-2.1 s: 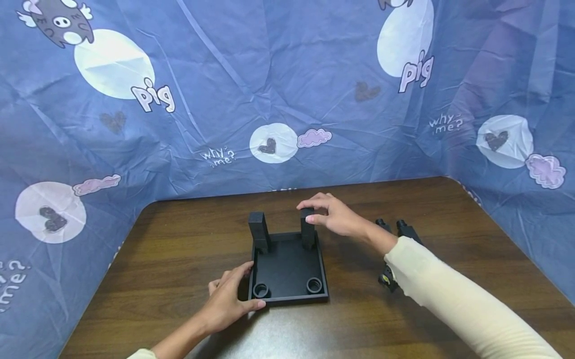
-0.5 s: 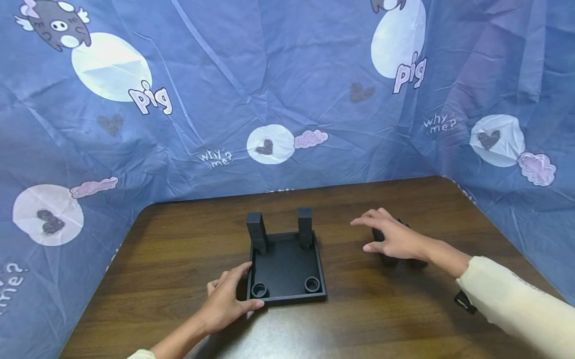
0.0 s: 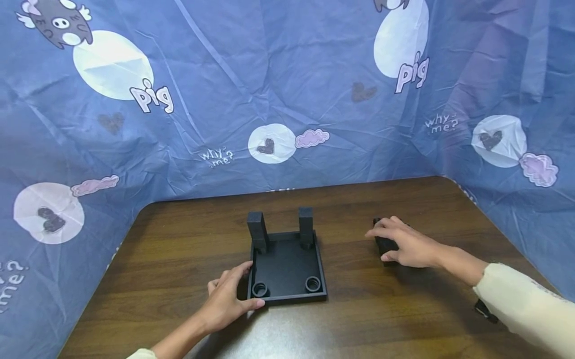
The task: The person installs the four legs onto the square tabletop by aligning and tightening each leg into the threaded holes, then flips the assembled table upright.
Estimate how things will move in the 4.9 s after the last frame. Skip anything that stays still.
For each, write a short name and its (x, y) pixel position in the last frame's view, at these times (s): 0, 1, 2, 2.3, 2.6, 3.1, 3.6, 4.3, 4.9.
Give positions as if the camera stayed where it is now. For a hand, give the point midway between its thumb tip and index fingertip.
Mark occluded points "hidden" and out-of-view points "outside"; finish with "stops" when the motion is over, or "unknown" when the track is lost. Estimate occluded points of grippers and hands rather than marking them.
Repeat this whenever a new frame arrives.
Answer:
black square table leg: (385, 242) (385, 242) (383, 241) (379, 241) (377, 240) (375, 231) (368, 231) (354, 233) (337, 247)
right hand: (365, 244) (383, 250) (380, 255) (374, 253) (369, 241) (367, 227) (361, 224) (350, 225) (332, 236)

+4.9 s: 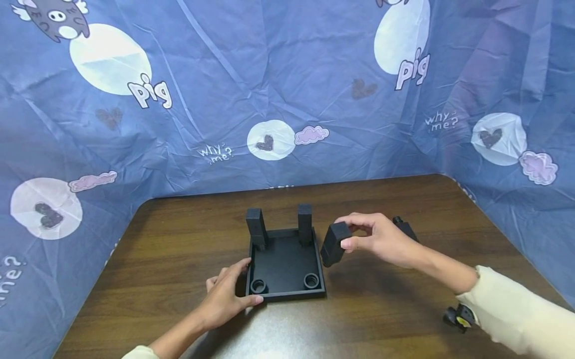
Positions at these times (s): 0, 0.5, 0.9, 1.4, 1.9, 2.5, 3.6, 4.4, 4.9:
black square table leg: (334, 244) (319, 258) (315, 264) stops
right hand: (331, 233) (317, 246) (311, 252) (310, 257) (302, 256) (308, 256) (307, 254) (306, 253) (302, 245)

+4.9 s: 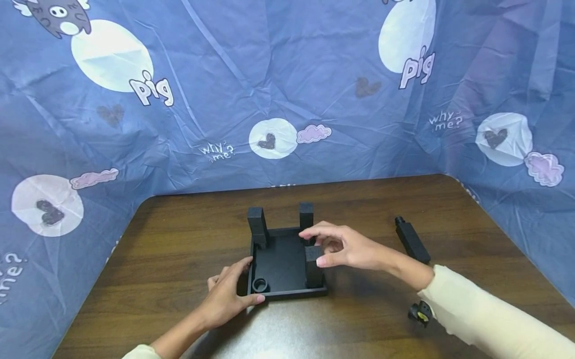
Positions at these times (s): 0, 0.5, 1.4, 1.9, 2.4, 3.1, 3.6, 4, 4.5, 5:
right hand: (304, 245) (307, 254) (306, 254) (305, 251) (306, 253) (306, 253) (329, 247) (348, 250) (376, 247) (402, 244)

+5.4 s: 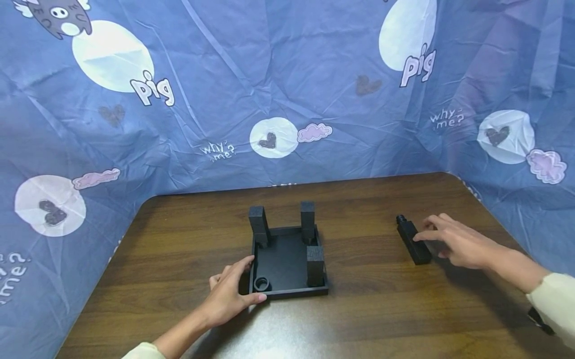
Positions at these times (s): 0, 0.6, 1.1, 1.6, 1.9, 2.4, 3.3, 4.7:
black square table leg: (414, 240) (414, 240) (414, 240) (411, 240) (410, 240) (409, 239) (377, 223) (313, 222)
right hand: (417, 241) (414, 246) (413, 249) (411, 250) (410, 248) (406, 234) (374, 219) (307, 217)

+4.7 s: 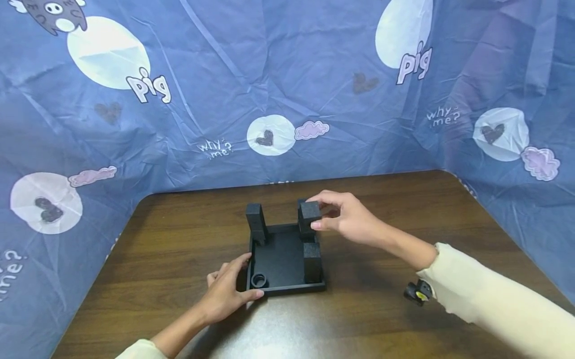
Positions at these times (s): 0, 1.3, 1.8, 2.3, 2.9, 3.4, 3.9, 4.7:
black square table leg: (308, 218) (259, 256) (256, 264) (252, 266) stops
right hand: (303, 214) (255, 247) (253, 256) (250, 260) (247, 253) (244, 256) (252, 258) (251, 256)

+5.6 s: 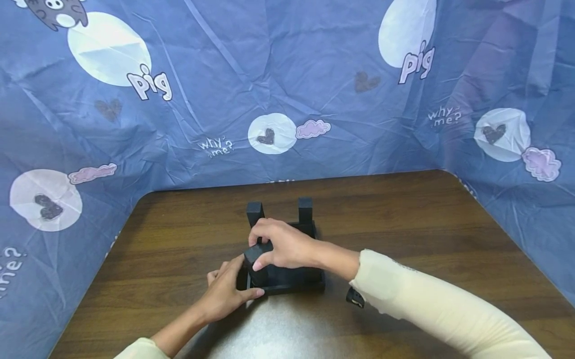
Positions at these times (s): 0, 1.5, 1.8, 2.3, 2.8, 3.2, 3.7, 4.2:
left hand: (258, 266) (259, 266) (258, 265) (258, 266) (249, 264) (237, 254) (237, 249) (251, 257)
right hand: (252, 255) (248, 255) (248, 255) (248, 254) (270, 231) (293, 220) (312, 234) (320, 250)

